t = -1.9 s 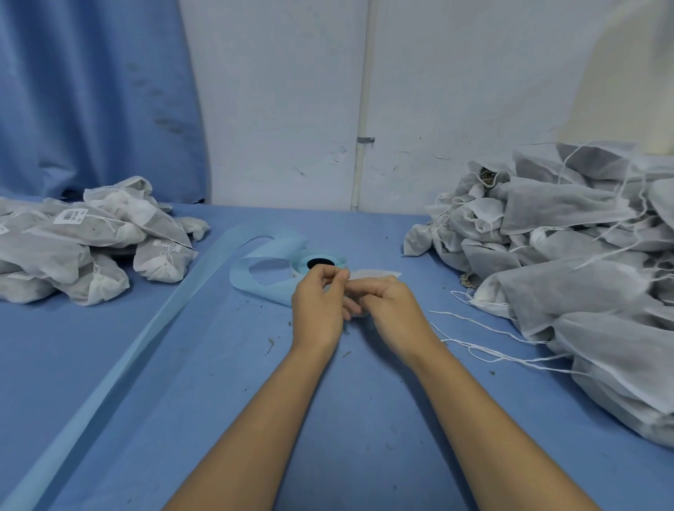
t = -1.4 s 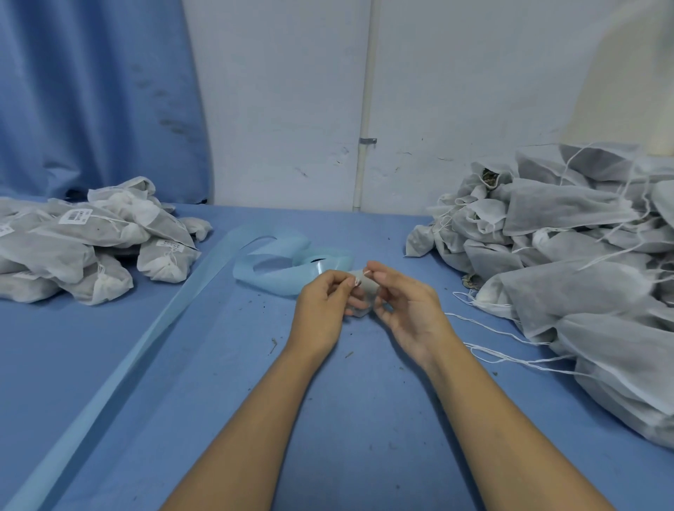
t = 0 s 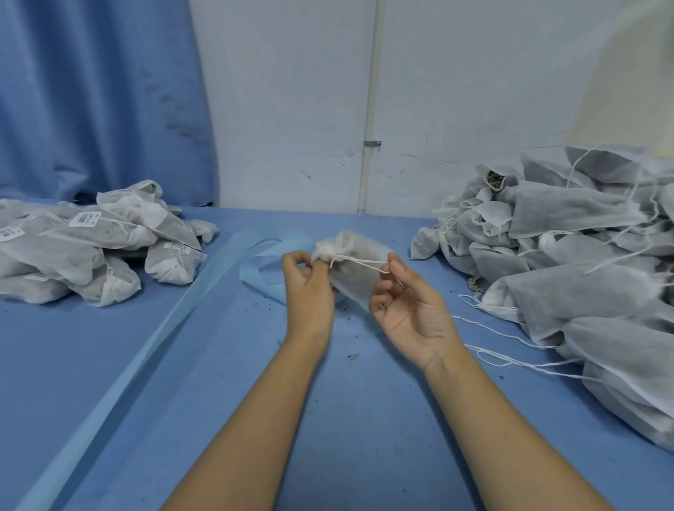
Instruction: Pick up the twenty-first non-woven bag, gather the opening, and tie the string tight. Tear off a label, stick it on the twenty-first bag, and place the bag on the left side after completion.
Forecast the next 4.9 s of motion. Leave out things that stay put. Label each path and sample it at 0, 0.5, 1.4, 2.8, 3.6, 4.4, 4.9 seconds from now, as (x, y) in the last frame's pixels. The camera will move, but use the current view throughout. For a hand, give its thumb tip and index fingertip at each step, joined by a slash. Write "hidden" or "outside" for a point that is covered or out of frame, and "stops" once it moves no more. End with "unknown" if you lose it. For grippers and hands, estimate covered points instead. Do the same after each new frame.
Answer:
white non-woven drawstring bag: (353, 266) (332, 273) (312, 276) (306, 290) (331, 299) (341, 311) (339, 307)
blue label roll with trailing backing strip: (331, 269) (331, 269) (331, 269) (324, 273) (348, 277) (358, 275) (358, 275)
left hand: (322, 252)/(317, 257) (304, 253)/(313, 248) (312, 271)/(304, 254) (293, 300)/(287, 289) (317, 305)/(334, 277) (333, 310)/(330, 307) (327, 306)/(328, 305)
right hand: (385, 267)/(385, 257) (358, 279)/(355, 279) (367, 304)/(365, 287) (341, 282)/(335, 271) (344, 296)/(341, 268) (358, 301)/(372, 284) (364, 288)/(370, 291)

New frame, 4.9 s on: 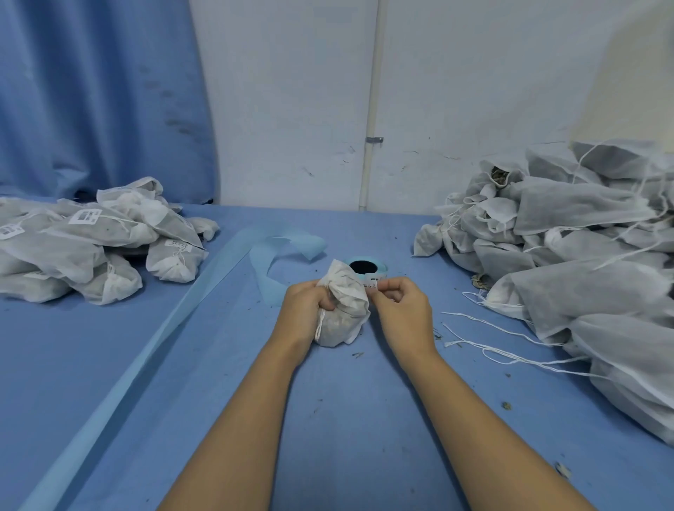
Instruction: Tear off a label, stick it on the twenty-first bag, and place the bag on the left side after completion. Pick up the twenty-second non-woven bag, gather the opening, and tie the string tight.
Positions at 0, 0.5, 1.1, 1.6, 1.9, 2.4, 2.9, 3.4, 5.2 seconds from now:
white non-woven drawstring bag: (343, 305) (318, 280) (321, 275) (323, 273) (324, 271) (332, 269) (333, 270) (336, 258) hidden
white barcode label: (372, 286) (365, 285) (327, 308) (334, 302) (335, 298) (342, 286) (337, 282) (339, 267) hidden
left hand: (331, 304)/(332, 303) (318, 285)/(322, 262) (328, 278)/(327, 261) (330, 278)/(330, 260) (331, 273)/(332, 261) (338, 268)/(344, 261) (330, 266)/(345, 262) (324, 269)/(323, 281) (479, 264)/(495, 245)
right hand: (368, 285)/(374, 289) (367, 286)/(372, 279) (336, 303)/(337, 259) (333, 298)/(342, 261) (334, 293)/(345, 259) (337, 281)/(355, 264) (345, 275)/(341, 273) (360, 273)/(355, 269) unknown

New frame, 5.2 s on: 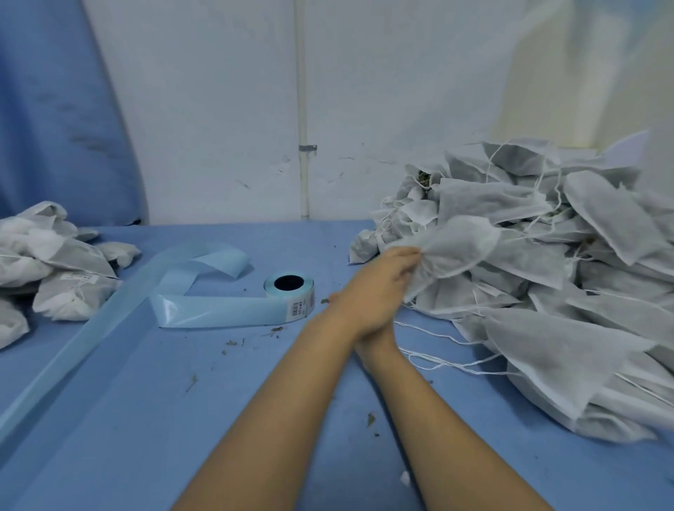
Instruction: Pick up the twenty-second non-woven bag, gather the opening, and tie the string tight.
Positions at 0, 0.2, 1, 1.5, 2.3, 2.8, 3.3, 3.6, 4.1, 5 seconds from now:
white non-woven drawstring bag: (451, 249) (367, 230) (331, 295) (329, 306) (294, 310) (301, 299) (303, 293) (301, 287) (305, 287) (305, 274)
blue label roll with trailing backing strip: (289, 294) (289, 294) (289, 294) (277, 298) (217, 302) stops
left hand: (398, 270)/(414, 249) (326, 264)/(343, 239) (313, 291)/(320, 312) (276, 307)/(268, 282) (203, 307)/(201, 275) (300, 299)/(309, 331) (284, 296)/(285, 309) (295, 306)/(297, 304) (310, 326)/(311, 313) (303, 292)/(314, 292)

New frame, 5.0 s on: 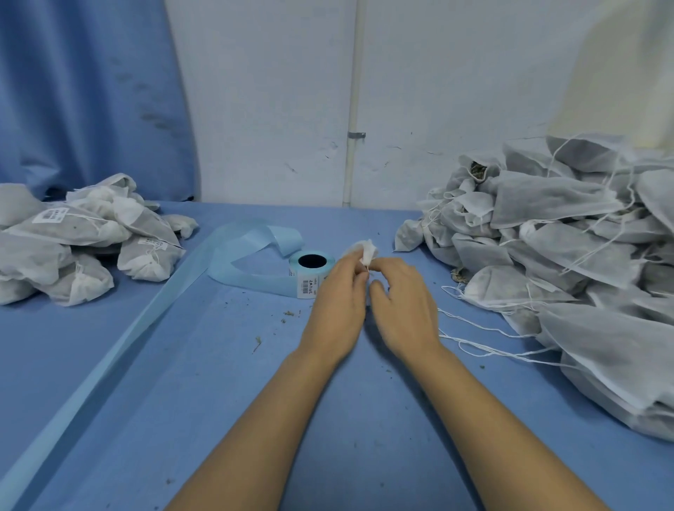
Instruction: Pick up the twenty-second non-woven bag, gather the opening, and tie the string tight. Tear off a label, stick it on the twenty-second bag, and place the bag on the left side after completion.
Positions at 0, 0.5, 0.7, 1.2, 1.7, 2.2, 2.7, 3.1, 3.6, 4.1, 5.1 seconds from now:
white non-woven drawstring bag: (364, 254) (358, 284) (353, 292) (357, 276) (357, 283) (360, 280) (354, 267) (338, 252) (327, 254) (318, 252) (306, 309)
left hand: (363, 270)/(374, 271) (333, 266)/(342, 274) (326, 266)/(333, 275) (332, 266)/(343, 271) (345, 275)/(354, 282) (346, 280)/(355, 285) (350, 266)/(349, 269) (311, 225)/(314, 219) (294, 236)/(306, 228) (320, 241)/(318, 238) (300, 308)/(291, 302)
right hand: (376, 280)/(364, 265) (371, 287)/(353, 262) (359, 286)/(341, 278) (368, 290)/(336, 276) (367, 270)/(365, 259) (371, 267)/(373, 253) (384, 256)/(385, 234) (353, 266)/(353, 263) (341, 267)/(343, 270) (344, 267)/(343, 271) (325, 294)/(336, 268)

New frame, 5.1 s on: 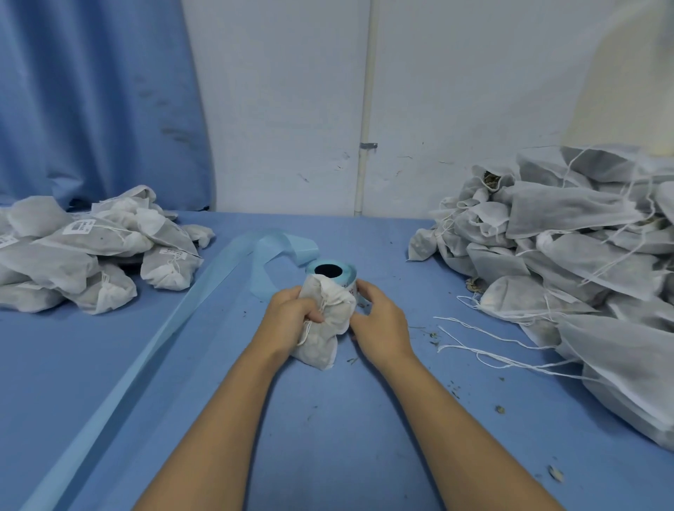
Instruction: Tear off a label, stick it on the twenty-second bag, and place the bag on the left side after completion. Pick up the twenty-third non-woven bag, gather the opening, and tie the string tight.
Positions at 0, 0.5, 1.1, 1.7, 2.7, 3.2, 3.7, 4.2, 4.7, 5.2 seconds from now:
white non-woven drawstring bag: (324, 319) (324, 321) (315, 305) (311, 282) (319, 278) (345, 260) (336, 264) (172, 189) (173, 213) (173, 213)
white barcode label: hidden (361, 298) (366, 288) (343, 292) (328, 307) (347, 286) (341, 283) hidden hidden hidden
left hand: (319, 318)/(310, 312) (320, 320)/(318, 307) (310, 302)/(313, 292) (318, 278)/(313, 261) (328, 275)/(325, 261) (347, 275)/(347, 272) (330, 276)/(336, 281) (282, 257)/(240, 231) (371, 268)/(385, 254) (395, 273)/(411, 263)
right hand: (342, 304)/(352, 278) (358, 298)/(367, 294) (372, 286)/(378, 285) (346, 286)/(353, 281) (321, 294)/(348, 264) (342, 277)/(352, 279) (351, 270)/(347, 279) (363, 277)/(355, 284) (417, 278)/(435, 254) (470, 274)/(499, 257)

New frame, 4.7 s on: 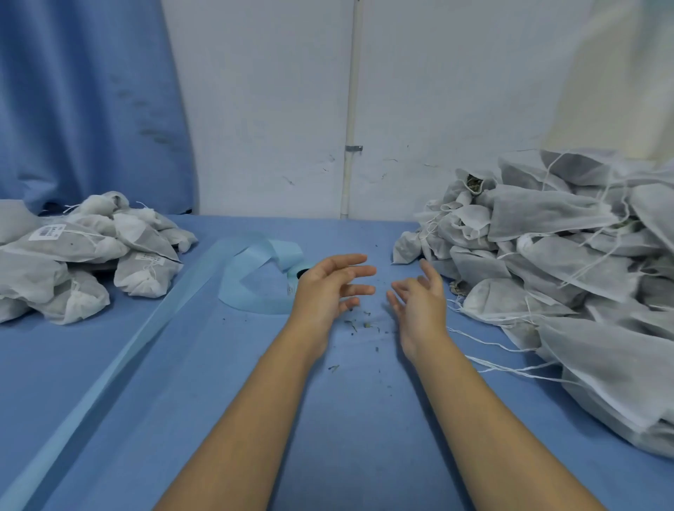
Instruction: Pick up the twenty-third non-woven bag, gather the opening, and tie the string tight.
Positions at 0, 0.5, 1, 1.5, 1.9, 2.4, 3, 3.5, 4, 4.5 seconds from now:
white non-woven drawstring bag: hidden hidden (359, 263) (358, 255) (396, 264) (360, 297) (360, 280) (366, 275) (366, 277) (364, 269)
left hand: (353, 272)/(367, 259) (378, 278)/(393, 267) (342, 290)/(327, 249) (347, 270)/(351, 282) (371, 283)/(377, 304) (352, 302)/(357, 323) (350, 309)/(364, 298) (362, 320)/(379, 286) (353, 298)/(351, 307) (364, 287)/(374, 277)
right hand: (400, 283)/(418, 257) (453, 277)/(481, 260) (389, 283)/(373, 262) (358, 290)/(370, 268) (372, 282)/(378, 289) (382, 290)/(388, 290) (352, 299)/(346, 312) (370, 298)/(366, 300) (386, 290)/(377, 296) (376, 298)/(369, 279)

